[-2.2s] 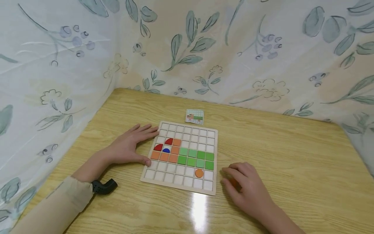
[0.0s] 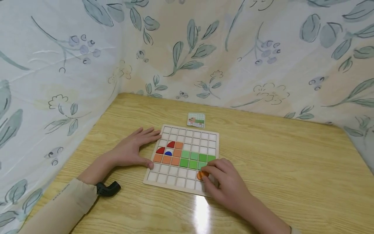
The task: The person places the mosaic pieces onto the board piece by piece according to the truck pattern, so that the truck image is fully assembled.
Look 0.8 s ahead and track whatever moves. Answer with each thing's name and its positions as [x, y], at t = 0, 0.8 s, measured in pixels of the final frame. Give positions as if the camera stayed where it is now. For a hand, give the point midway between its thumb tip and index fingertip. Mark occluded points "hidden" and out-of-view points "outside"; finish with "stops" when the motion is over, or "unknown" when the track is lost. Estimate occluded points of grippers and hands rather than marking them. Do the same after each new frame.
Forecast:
orange round mosaic piece: [205, 174] [172, 170]
right hand: [203, 175] [171, 172]

